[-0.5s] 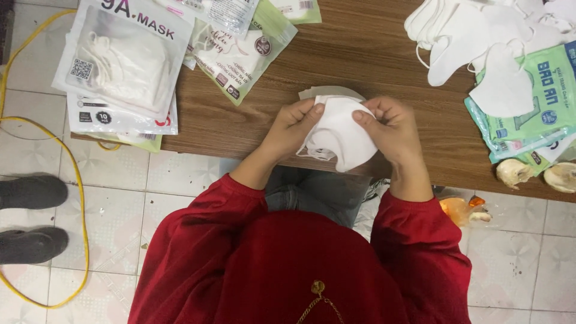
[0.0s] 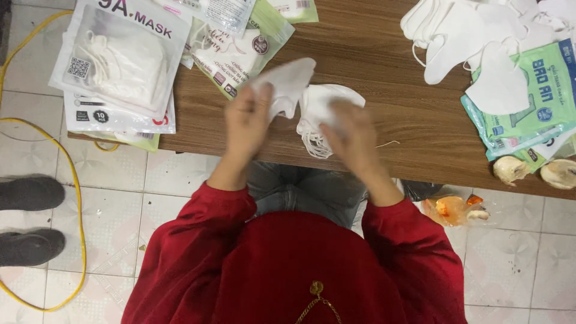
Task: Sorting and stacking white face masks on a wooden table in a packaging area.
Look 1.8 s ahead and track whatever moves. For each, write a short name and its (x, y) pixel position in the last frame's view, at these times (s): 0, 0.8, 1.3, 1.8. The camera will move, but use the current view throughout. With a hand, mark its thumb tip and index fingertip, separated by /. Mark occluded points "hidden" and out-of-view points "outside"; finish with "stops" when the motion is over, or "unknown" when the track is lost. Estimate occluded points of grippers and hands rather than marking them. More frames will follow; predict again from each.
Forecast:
small stack of white face masks: (284, 86) (304, 110) (312, 101) (312, 104)
thick stack of white face masks: (328, 115) (386, 88) (376, 75) (376, 75)
left hand: (263, 88)/(272, 85) (286, 92)/(291, 91) (295, 93)/(294, 96) (295, 99)/(293, 88)
right hand: (320, 126)/(326, 106) (397, 97)/(386, 74) outside outside

